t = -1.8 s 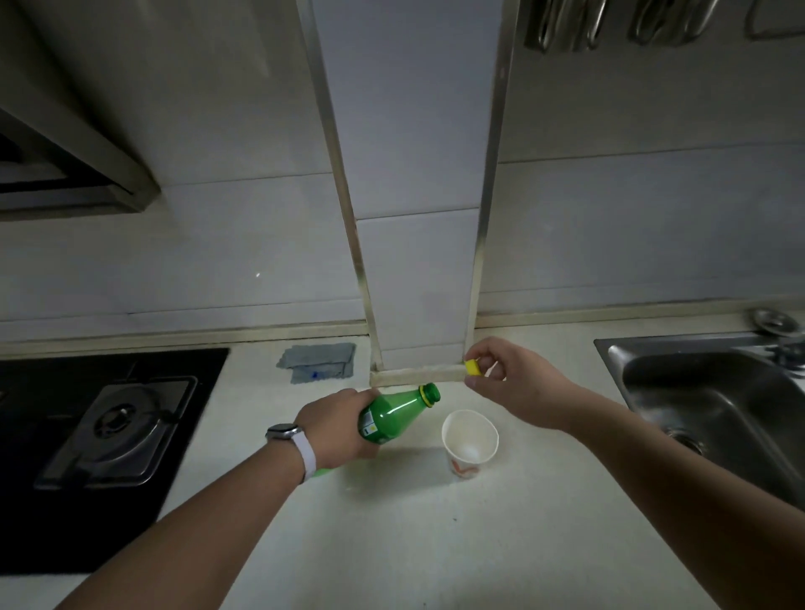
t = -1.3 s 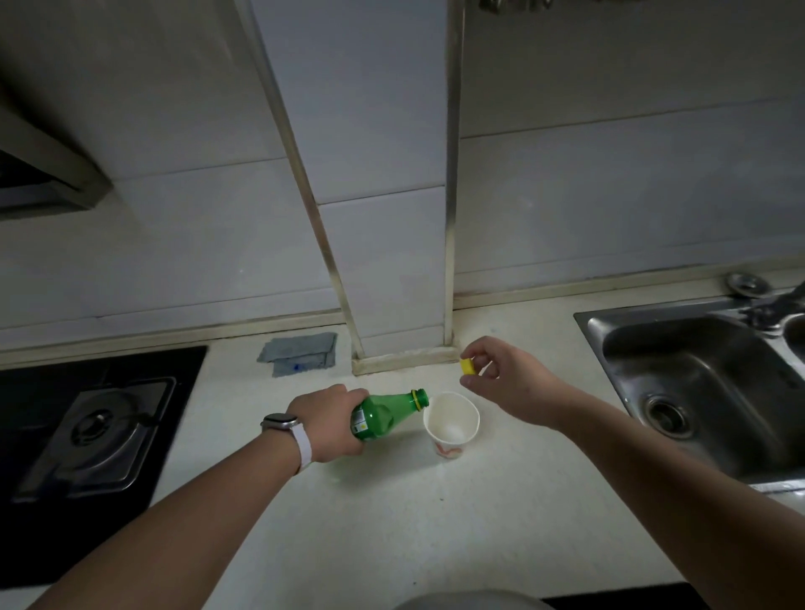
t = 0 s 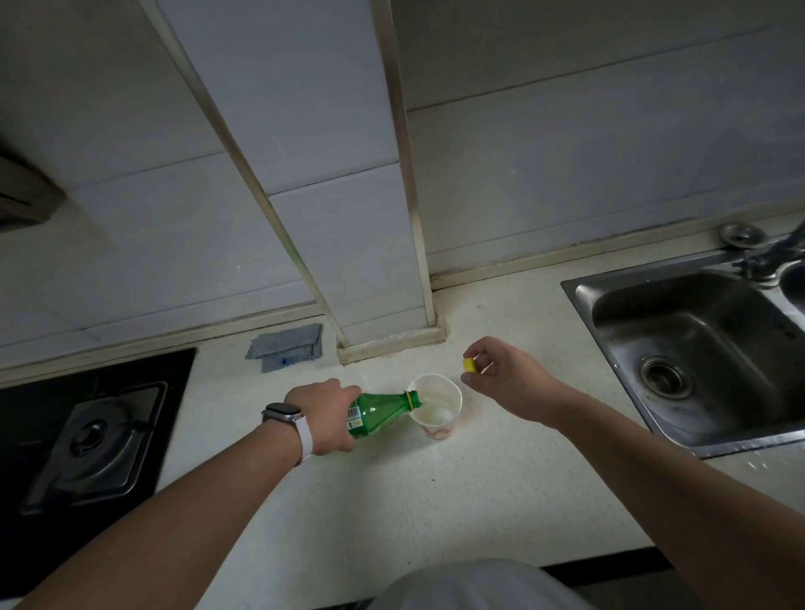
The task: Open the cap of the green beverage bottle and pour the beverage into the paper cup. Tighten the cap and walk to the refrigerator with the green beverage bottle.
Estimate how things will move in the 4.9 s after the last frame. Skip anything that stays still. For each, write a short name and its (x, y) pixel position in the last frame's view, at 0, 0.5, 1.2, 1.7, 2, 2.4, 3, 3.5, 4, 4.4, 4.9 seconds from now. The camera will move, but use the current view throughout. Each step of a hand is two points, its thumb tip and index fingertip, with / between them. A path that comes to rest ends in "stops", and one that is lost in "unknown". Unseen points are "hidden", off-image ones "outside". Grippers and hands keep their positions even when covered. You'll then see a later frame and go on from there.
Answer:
green soda bottle: (356, 416) (353, 417) (352, 418) (354, 415) (362, 411) (353, 412) (318, 424) (289, 430) (284, 439) (286, 442) (288, 445)
yellow bottle cap: (469, 365) (471, 369) (471, 378) (475, 383) (470, 383) (434, 374) (352, 372) (314, 380) (315, 393) (319, 400) (337, 404)
left hand: (355, 434)/(355, 397) (351, 437)/(352, 400) (349, 436)/(349, 399) (353, 434)/(353, 396) (364, 432)/(363, 393) (366, 434)/(360, 385) (335, 453)/(337, 393) (304, 458)/(308, 395) (296, 471)/(305, 404) (296, 475)/(306, 407) (299, 474)/(314, 422)
right hand: (462, 373)/(463, 357) (463, 377)/(465, 362) (464, 385)/(467, 373) (468, 392)/(470, 378) (464, 391)/(465, 375) (427, 380)/(430, 368) (347, 382)/(338, 367) (314, 391)/(297, 379) (308, 400)/(318, 390) (315, 408)/(311, 388) (310, 400)/(358, 414)

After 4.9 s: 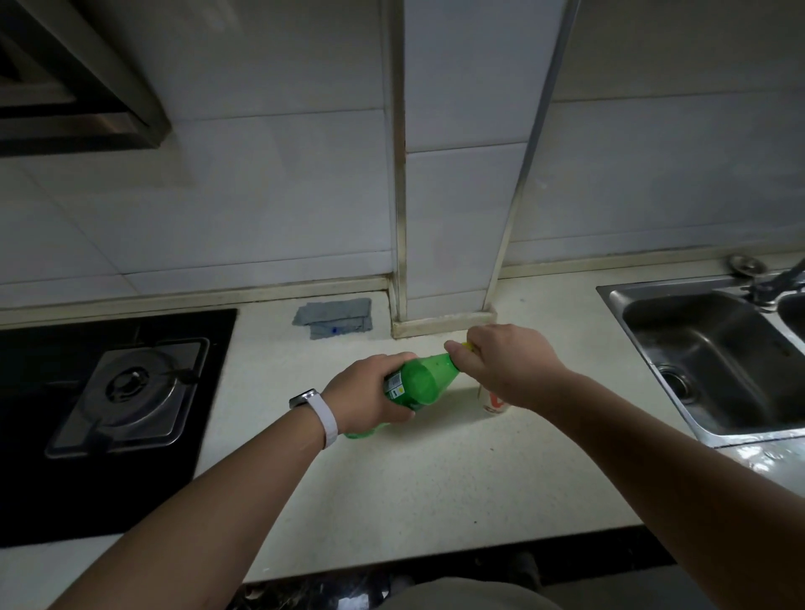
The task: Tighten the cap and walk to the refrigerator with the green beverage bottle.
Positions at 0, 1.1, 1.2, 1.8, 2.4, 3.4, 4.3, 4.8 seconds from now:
green soda bottle: (402, 387) (404, 374) (403, 374) (409, 358) (416, 322) outside hidden hidden
yellow bottle cap: (467, 348) (462, 341) (462, 343) (442, 302) (363, 233) outside hidden hidden
left hand: (416, 414)/(427, 369) (416, 401)/(428, 364) (416, 402)/(425, 365) (430, 379)/(422, 332) (441, 324)/(410, 298) outside unknown
right hand: (446, 340)/(481, 360) (458, 347)/(457, 335) (453, 350)/(458, 337) (471, 325)/(468, 304) (443, 337)/(423, 359) outside unknown

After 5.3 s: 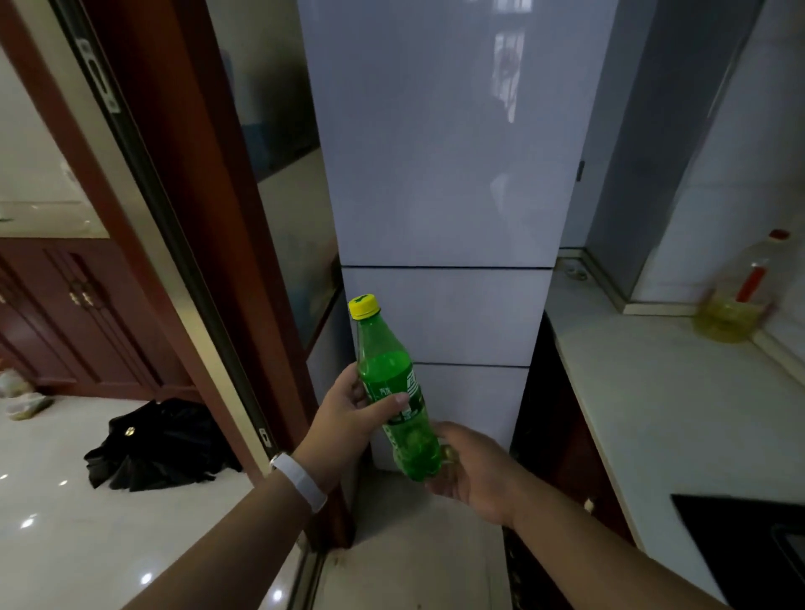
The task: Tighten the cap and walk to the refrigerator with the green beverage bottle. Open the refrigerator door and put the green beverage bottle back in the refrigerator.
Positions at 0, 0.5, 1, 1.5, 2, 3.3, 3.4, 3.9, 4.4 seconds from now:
green soda bottle: (396, 395) (343, 288) (327, 232) (313, 198) (310, 202) (306, 226) (328, 236) (449, 286) (557, 263)
yellow bottle cap: (364, 306) (329, 222) (311, 176) (291, 144) (287, 148) (298, 142) (319, 149) (449, 184) (573, 153)
upper refrigerator door: (453, 88) (453, 88) (453, 88) (437, 51) (432, 60) (463, 75) (475, 82) (574, 102) (682, 102)
left hand: (408, 401)/(391, 368) (345, 284)/(344, 270) (337, 235)/(329, 217) (331, 187)/(311, 186) (325, 198)/(305, 187) (328, 224)/(312, 205) (350, 236)/(333, 216) (473, 288)/(464, 263) (585, 266)/(574, 235)
right hand: (425, 426)/(412, 434) (361, 314)/(354, 323) (358, 253)/(354, 264) (326, 187)/(320, 179) (330, 195)/(336, 189) (377, 268)/(384, 271) (394, 274)/(402, 279) (548, 338)/(543, 309) (679, 331)/(754, 244)

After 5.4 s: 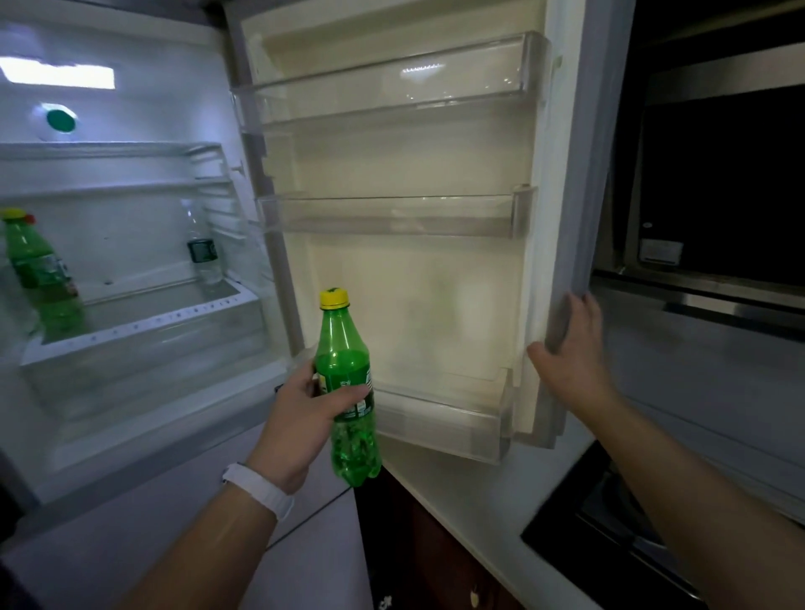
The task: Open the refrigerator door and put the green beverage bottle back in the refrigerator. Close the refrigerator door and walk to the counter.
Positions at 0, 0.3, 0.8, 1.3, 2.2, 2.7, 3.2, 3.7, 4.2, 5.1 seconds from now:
green soda bottle: (346, 392) (304, 383) (203, 366) (170, 326) (140, 263) (145, 255) (154, 255) (155, 252) (157, 260) (157, 260)
yellow bottle cap: (333, 298) (281, 290) (142, 267) (125, 239) (113, 199) (117, 200) (130, 201) (133, 199) stops
upper refrigerator door: (421, 239) (373, 242) stops
left hand: (365, 391)/(355, 361) (327, 382)/(313, 355) (218, 358)/(208, 340) (182, 318)/(170, 303) (154, 259)/(137, 248) (156, 254)/(145, 244) (166, 252)/(156, 245) (161, 258)/(142, 253) (151, 314)/(136, 301) (153, 421)/(139, 404)
right hand: (534, 342)/(574, 292) (472, 327)/(488, 285) (229, 409)/(246, 378) (177, 373)/(172, 356) (152, 303)/(154, 289) (157, 289)/(152, 281) (167, 285)/(166, 276) (173, 273)/(176, 275) (187, 306)/(189, 301) (228, 395)/(230, 378)

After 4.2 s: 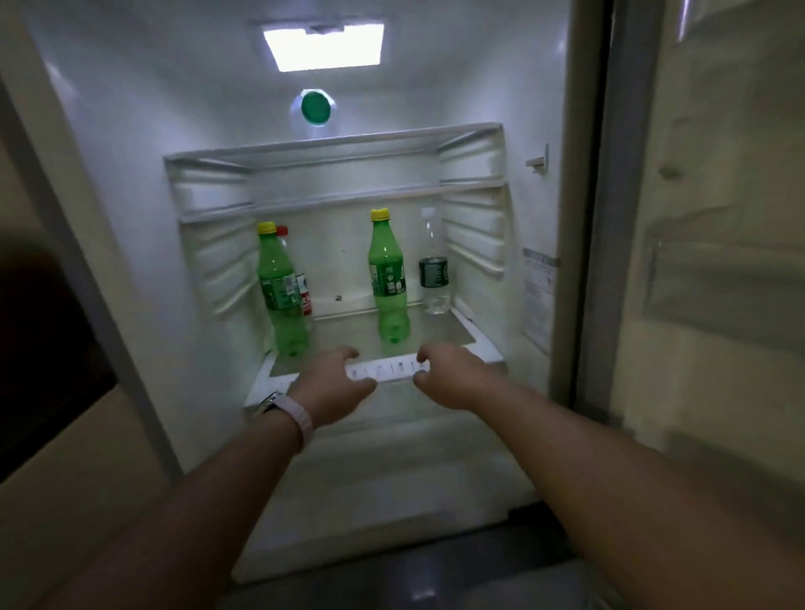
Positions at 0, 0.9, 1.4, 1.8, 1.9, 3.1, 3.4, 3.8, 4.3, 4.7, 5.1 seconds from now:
upper refrigerator door: (723, 289) (723, 289) (723, 289) (723, 289) (723, 289) (705, 338) (643, 403) (524, 420) (435, 330) (403, 325) (383, 337)
left hand: (374, 376)/(360, 349) outside/(338, 606) unknown
right hand: (416, 370)/(418, 357) outside/(484, 579) outside unknown

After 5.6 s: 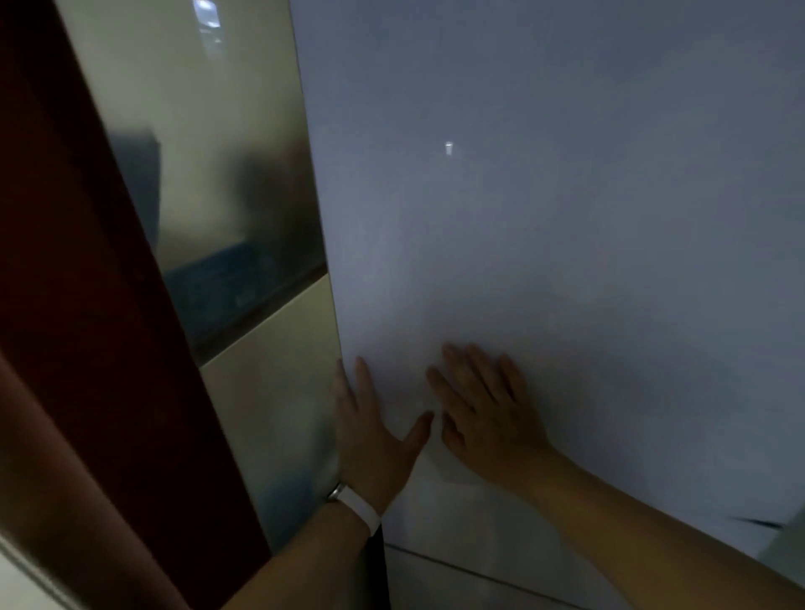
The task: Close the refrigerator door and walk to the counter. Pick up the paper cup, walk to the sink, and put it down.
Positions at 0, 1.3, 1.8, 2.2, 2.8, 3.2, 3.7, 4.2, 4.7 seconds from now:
upper refrigerator door: (566, 226) (593, 185) (593, 185) (593, 185) hidden hidden hidden hidden hidden
left hand: (431, 412)/(356, 354) (401, 546)/(404, 482) outside unknown
right hand: (448, 403)/(435, 359) (498, 538)/(511, 520) outside unknown

